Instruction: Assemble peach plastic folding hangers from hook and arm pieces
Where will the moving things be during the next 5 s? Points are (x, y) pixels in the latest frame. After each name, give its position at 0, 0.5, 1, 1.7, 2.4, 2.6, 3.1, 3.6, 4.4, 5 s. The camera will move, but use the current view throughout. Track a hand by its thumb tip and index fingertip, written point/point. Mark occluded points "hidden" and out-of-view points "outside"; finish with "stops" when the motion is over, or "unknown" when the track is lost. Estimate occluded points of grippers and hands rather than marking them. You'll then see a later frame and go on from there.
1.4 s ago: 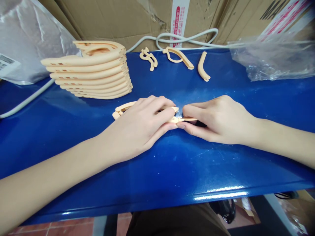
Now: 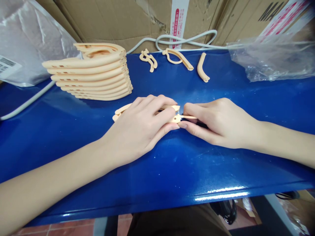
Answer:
peach folding hanger: (157, 115) (156, 115) (156, 114) (158, 115) (159, 114) (159, 113) (160, 110) (160, 114) (160, 118) (175, 115)
left hand: (179, 125)/(175, 120) (178, 125)/(173, 121) (179, 126)/(172, 122) (178, 126)/(172, 125) (180, 125)/(175, 121) (180, 122)/(174, 120) (176, 120)/(172, 118) (178, 124)/(176, 118) (180, 126)/(180, 121) (184, 129)/(183, 103)
right hand: (179, 124)/(191, 127) (181, 125)/(191, 129) (182, 123)/(193, 129) (181, 124)/(183, 123) (184, 123)/(186, 129) (184, 121)/(186, 127) (183, 118)/(187, 125) (185, 123)/(184, 122) (186, 124)/(196, 126) (199, 108)/(186, 111)

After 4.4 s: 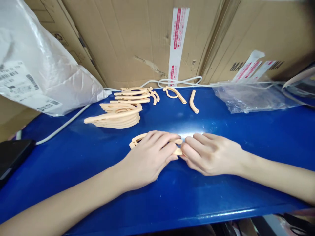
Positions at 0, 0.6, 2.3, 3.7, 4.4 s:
peach folding hanger: (162, 144) (173, 142) (165, 154) stops
left hand: (176, 154)/(177, 148) (180, 156)/(179, 136) (116, 128)/(120, 86) (111, 115)/(110, 93) (110, 120)/(104, 85)
right hand: (181, 152)/(189, 152) (189, 141)/(181, 142) (156, 93)/(152, 87) (126, 103)/(128, 97) (119, 124)/(112, 95)

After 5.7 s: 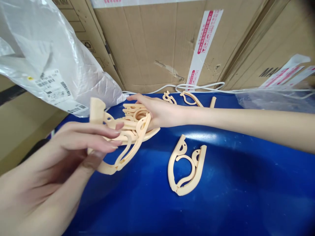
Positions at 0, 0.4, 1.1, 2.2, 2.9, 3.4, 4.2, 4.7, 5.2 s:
stack of peach folded hangers: (135, 121) (134, 129) (132, 132) (135, 123) (135, 124) (135, 123) (137, 123) (136, 129) (133, 130)
peach folding hanger: hidden (144, 192) (149, 198) stops
peach folding hanger: hidden hidden hidden hidden hidden hidden (137, 116) (123, 109) (163, 159)
peach folding hanger: hidden hidden hidden hidden hidden hidden hidden (124, 114) (162, 167)
right hand: (140, 132)/(126, 100) (139, 131)/(123, 105) (134, 148)/(126, 115) (141, 136)/(128, 112) (143, 135)/(131, 112) (147, 136)/(131, 108) (145, 137)/(135, 105) (142, 127)/(133, 98) (143, 123)/(136, 99)

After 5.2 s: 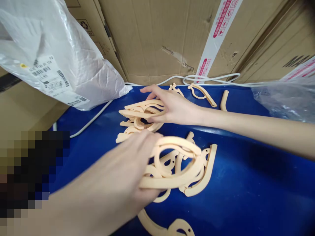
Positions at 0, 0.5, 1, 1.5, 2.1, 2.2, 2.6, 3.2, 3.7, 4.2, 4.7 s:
stack of peach folded hangers: (138, 126) (144, 122) (145, 116) (144, 117) (143, 117) (144, 117) (143, 117) (144, 117) (146, 117) (146, 117) (153, 117)
peach folding hanger: (144, 110) (193, 103) (194, 121) (194, 121) (193, 120) (193, 121) (193, 120) (193, 120) (193, 120) (193, 120) (197, 115)
left hand: (153, 172)/(165, 140) (146, 143)/(140, 100) (137, 122)/(148, 105) (135, 122)/(147, 105) (139, 124)/(147, 106) (140, 124)/(148, 106) (138, 124)/(147, 105) (142, 126)/(145, 104) (144, 127)/(150, 103) (140, 124)/(150, 101) (176, 111)/(173, 89)
right hand: (149, 119)/(140, 92) (189, 115)/(189, 87) (195, 132)/(190, 115) (195, 131)/(191, 115) (192, 130)/(189, 113) (193, 130)/(190, 113) (193, 131)/(189, 114) (193, 130)/(190, 113) (193, 130)/(190, 113) (193, 131)/(190, 113) (196, 125)/(195, 103)

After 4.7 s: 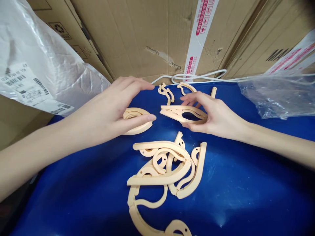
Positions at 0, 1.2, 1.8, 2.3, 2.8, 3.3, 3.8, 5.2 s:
stack of peach folded hangers: (136, 121) (136, 121) (136, 121) (121, 122) (116, 125) (118, 124) (122, 123) (127, 122)
peach folding hanger: (184, 115) (160, 123) (118, 114) (122, 119) (118, 122) (120, 121) (123, 120) (129, 120)
left hand: (158, 115)/(157, 91) (163, 130)/(160, 119) (113, 106)/(115, 96) (107, 132)/(104, 99) (99, 138)/(113, 102) (106, 137)/(121, 111) (104, 131)/(121, 106) (107, 134)/(123, 103)
right hand: (184, 125)/(181, 103) (164, 122)/(169, 123) (129, 133)/(118, 96) (126, 137)/(116, 103) (124, 139)/(115, 109) (124, 137)/(118, 109) (132, 138)/(122, 107) (142, 137)/(133, 105)

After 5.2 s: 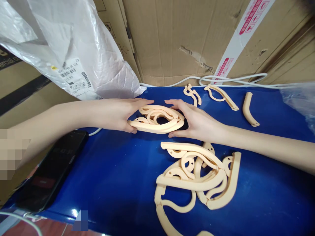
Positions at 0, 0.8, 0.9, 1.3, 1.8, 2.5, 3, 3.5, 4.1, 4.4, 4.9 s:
peach folding hanger: (175, 205) (175, 205) (175, 205) (175, 205) (175, 205) (175, 205) (175, 205) (175, 205) (179, 203) (188, 216) (171, 157)
peach folding hanger: (191, 165) (191, 165) (191, 165) (190, 165) (181, 140) (158, 114) (160, 115) hidden hidden hidden hidden
peach folding hanger: (191, 170) (191, 170) (191, 170) (191, 170) (191, 170) (191, 170) (189, 165) (162, 116) (159, 117) stops
left hand: (136, 128)/(153, 100) (144, 130)/(157, 101) (144, 131)/(157, 102) (148, 126)/(160, 99) (147, 125)/(161, 97) (152, 128)/(160, 98) (150, 120)/(159, 95) unknown
right hand: (169, 136)/(164, 103) (167, 142)/(170, 87) (168, 139)/(174, 82) (197, 190)/(186, 148) (185, 166)/(179, 117) (154, 136)/(156, 98) (192, 184)/(179, 150) (172, 131)/(167, 92) (156, 131)/(154, 96) (178, 144)/(171, 106) (213, 128)/(210, 94)

